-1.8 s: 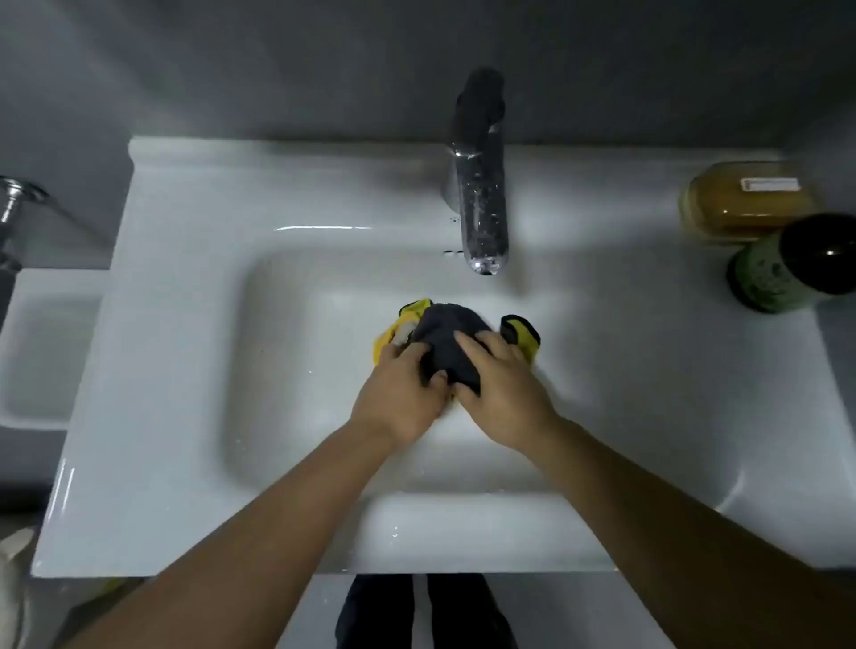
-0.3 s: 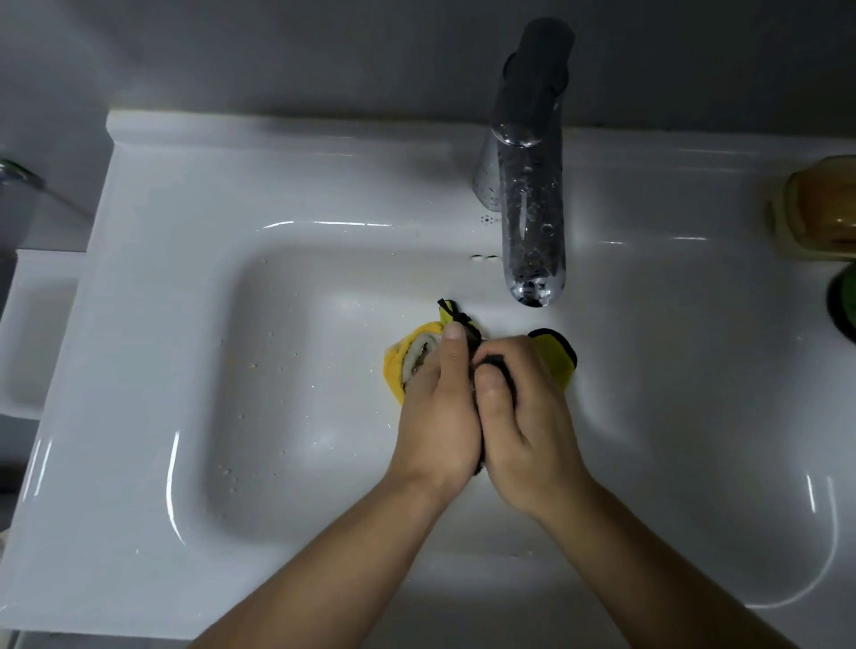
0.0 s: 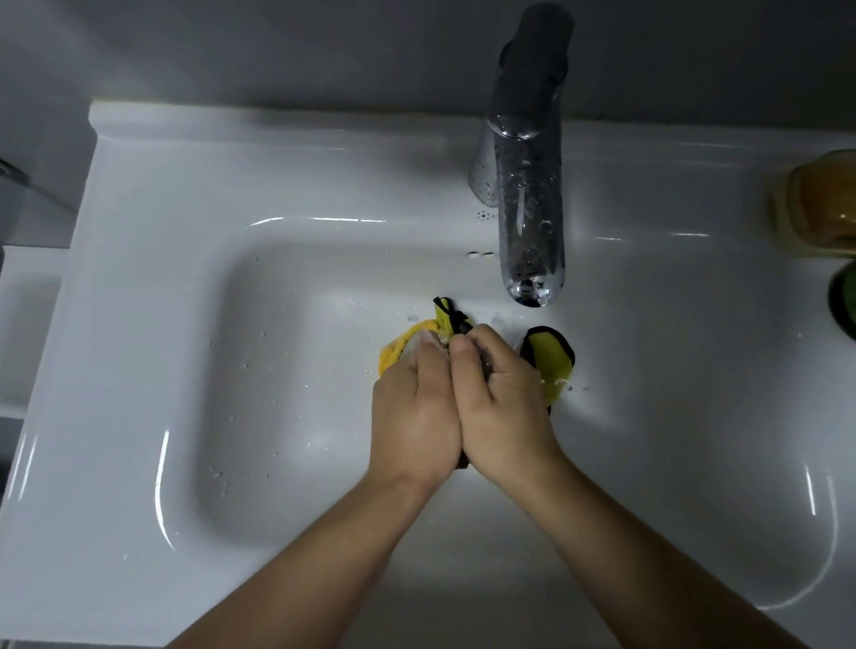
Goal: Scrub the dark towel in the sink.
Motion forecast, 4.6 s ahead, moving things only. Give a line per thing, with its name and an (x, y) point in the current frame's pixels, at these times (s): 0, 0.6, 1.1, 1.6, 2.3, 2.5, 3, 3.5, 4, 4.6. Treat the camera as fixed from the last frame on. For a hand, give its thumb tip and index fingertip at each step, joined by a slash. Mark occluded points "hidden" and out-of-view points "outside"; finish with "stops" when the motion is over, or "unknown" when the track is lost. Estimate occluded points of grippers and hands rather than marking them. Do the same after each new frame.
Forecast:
dark gray towel: (464, 458) (466, 395) (468, 446) (475, 388) (463, 377) (456, 356) (480, 369) (471, 381) (462, 393) (467, 408)
left hand: (428, 331)/(460, 378) (448, 339)/(479, 339) (441, 336)/(457, 390) (462, 329)/(507, 378) (441, 335)/(455, 393) (428, 309)/(447, 355) (431, 330)/(454, 384) (439, 317)/(448, 380) (441, 307)/(479, 370) (447, 347)/(446, 393)
right hand: (455, 340)/(451, 373) (480, 373)/(466, 360) (463, 322)/(462, 376) (482, 379)/(470, 343) (463, 325)/(451, 362) (464, 358)/(479, 302) (453, 344)/(447, 379) (455, 337)/(447, 368) (488, 365)/(476, 361) (456, 354)/(434, 370)

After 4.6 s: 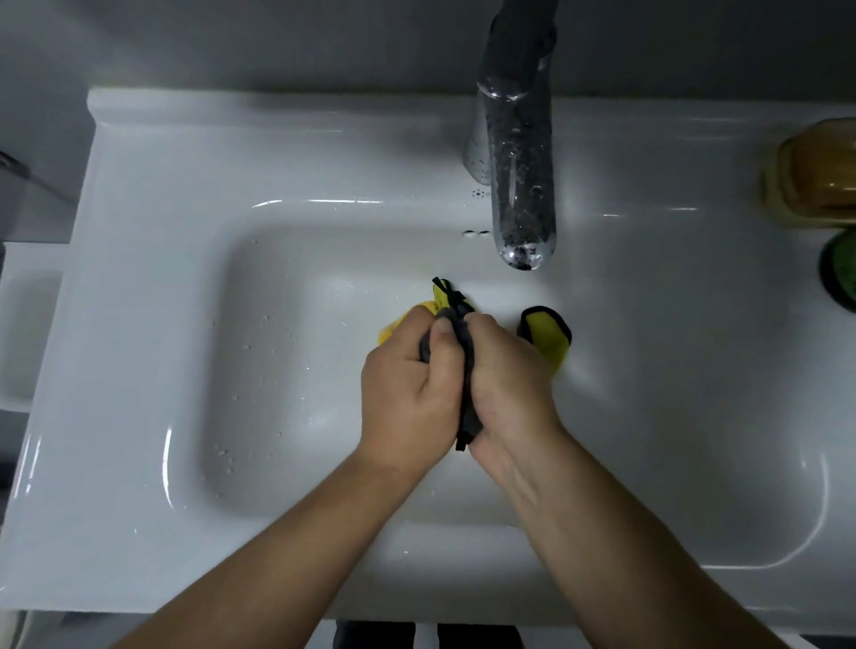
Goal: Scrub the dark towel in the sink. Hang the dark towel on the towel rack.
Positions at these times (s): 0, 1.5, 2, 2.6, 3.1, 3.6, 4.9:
dark gray towel: (464, 377) (458, 338) (469, 301) (489, 224) hidden hidden hidden
left hand: (443, 316)/(443, 360) (423, 291)/(474, 256) unknown
right hand: (453, 327)/(432, 343) (526, 357)/(483, 341) unknown

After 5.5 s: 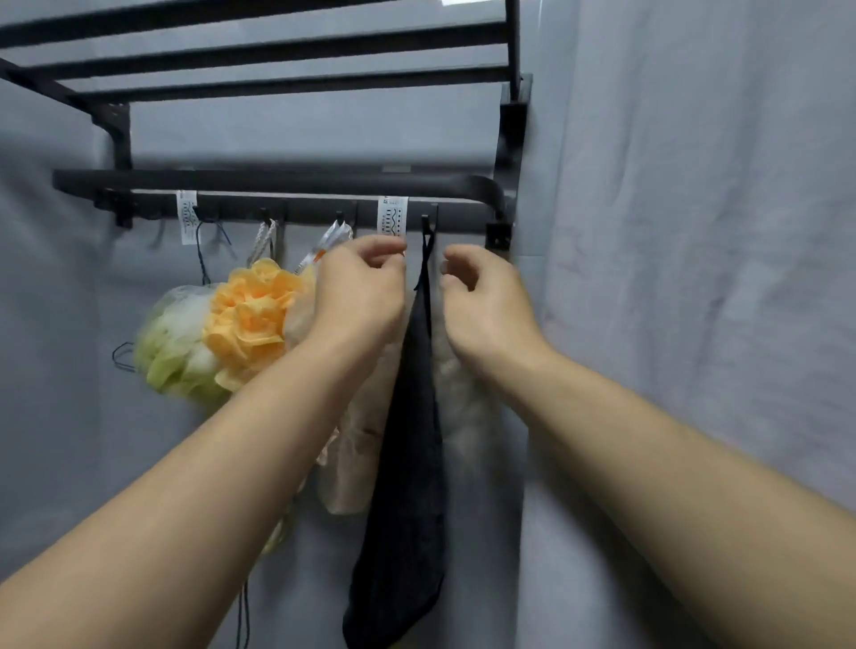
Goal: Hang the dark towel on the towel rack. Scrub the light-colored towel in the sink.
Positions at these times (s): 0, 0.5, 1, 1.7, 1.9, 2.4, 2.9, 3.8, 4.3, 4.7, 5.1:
left hand: (398, 260)/(414, 249) outside outside outside outside outside outside outside outside outside outside
right hand: (449, 274)/(441, 247) outside outside outside outside outside outside outside outside outside outside

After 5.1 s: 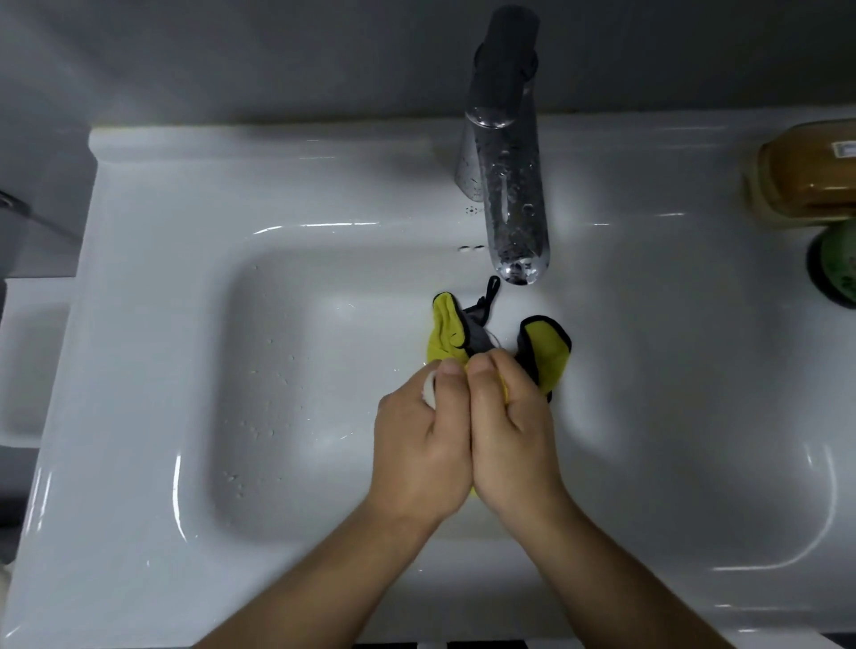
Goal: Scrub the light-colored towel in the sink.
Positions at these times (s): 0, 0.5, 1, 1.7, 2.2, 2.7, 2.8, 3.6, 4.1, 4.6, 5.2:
light gray and yellow towel: (465, 381) (455, 380) (455, 380) (451, 378) (504, 379) (452, 381) (464, 372) (461, 372) (525, 381) (497, 405) (484, 495)
left hand: (449, 358)/(467, 418) (416, 331)/(429, 389) (428, 323)/(457, 396) (415, 345)/(423, 341) (444, 343)/(479, 405) (407, 342)/(427, 342) (424, 359)/(453, 334) (417, 318)/(451, 369) (467, 331)/(484, 391) (483, 338)/(475, 383) (472, 342)/(501, 409)
right hand: (472, 362)/(457, 395) (465, 371)/(463, 338) (452, 359)/(451, 379) (462, 379)/(466, 338) (471, 346)/(474, 392) (467, 358)/(463, 336) (464, 391)/(465, 332) (474, 339)/(473, 326) (494, 349)/(482, 382) (498, 349)/(477, 356) (498, 356)/(485, 391)

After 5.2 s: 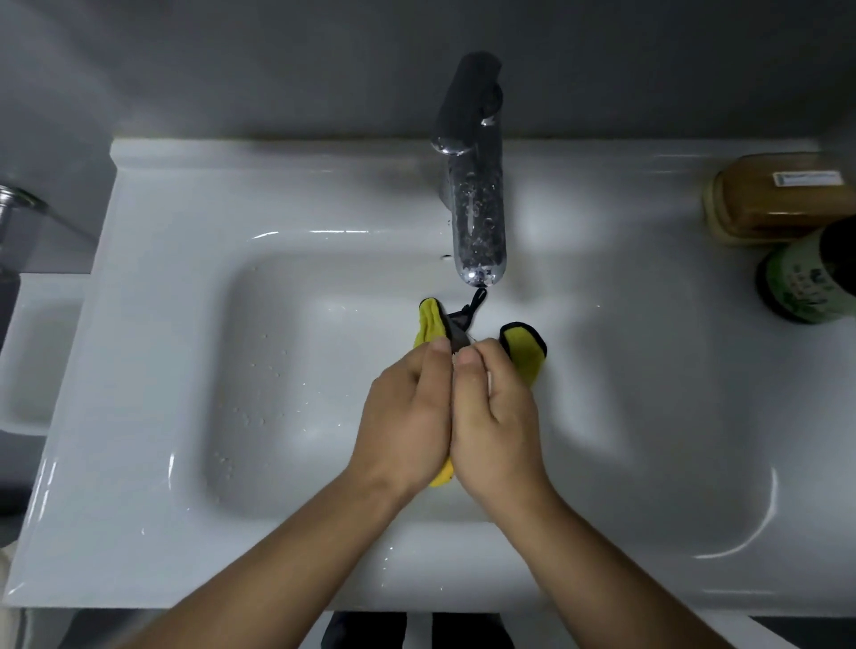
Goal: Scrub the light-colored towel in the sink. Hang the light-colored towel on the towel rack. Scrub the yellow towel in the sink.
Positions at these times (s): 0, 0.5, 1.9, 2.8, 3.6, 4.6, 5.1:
light gray and yellow towel: (445, 472) (455, 402) hidden hidden hidden hidden hidden
yellow towel with black trim: (515, 347) (515, 347) (515, 347) (515, 347) (515, 347) (515, 347) (473, 358)
left hand: (442, 338)/(463, 397) (429, 334)/(436, 387) unknown
right hand: (464, 351)/(452, 382) (467, 334)/(438, 363) unknown

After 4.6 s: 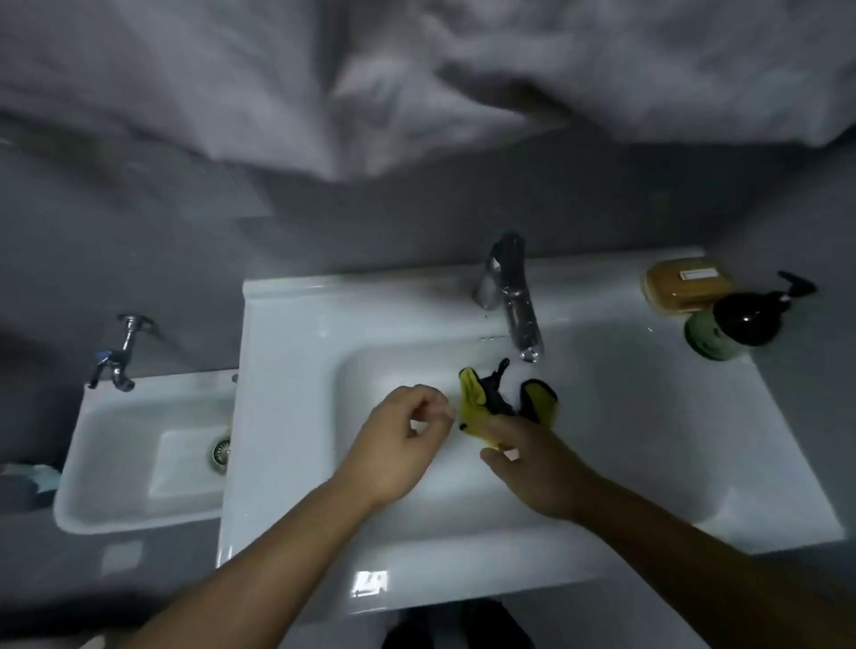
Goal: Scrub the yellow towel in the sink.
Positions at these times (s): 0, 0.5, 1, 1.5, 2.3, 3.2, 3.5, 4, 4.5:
yellow towel with black trim: (503, 408) (515, 407) (512, 441) (511, 431) (505, 434) (525, 404) (504, 433) (514, 413) (501, 422)
left hand: (451, 409)/(456, 414) (493, 432)/(487, 416) (499, 414)/(498, 412) (487, 393)/(504, 419) (491, 398)/(490, 425) (492, 391)/(505, 429) (485, 393)/(494, 426) (481, 389)/(504, 430) (477, 386)/(488, 420)
right hand: (479, 456)/(471, 437) (498, 444)/(486, 405) (513, 456)/(502, 454) (514, 420)/(497, 412) (492, 395)/(490, 415) (506, 395)/(511, 419) (496, 395)/(490, 404) (502, 405)/(512, 425) (509, 405)/(496, 401)

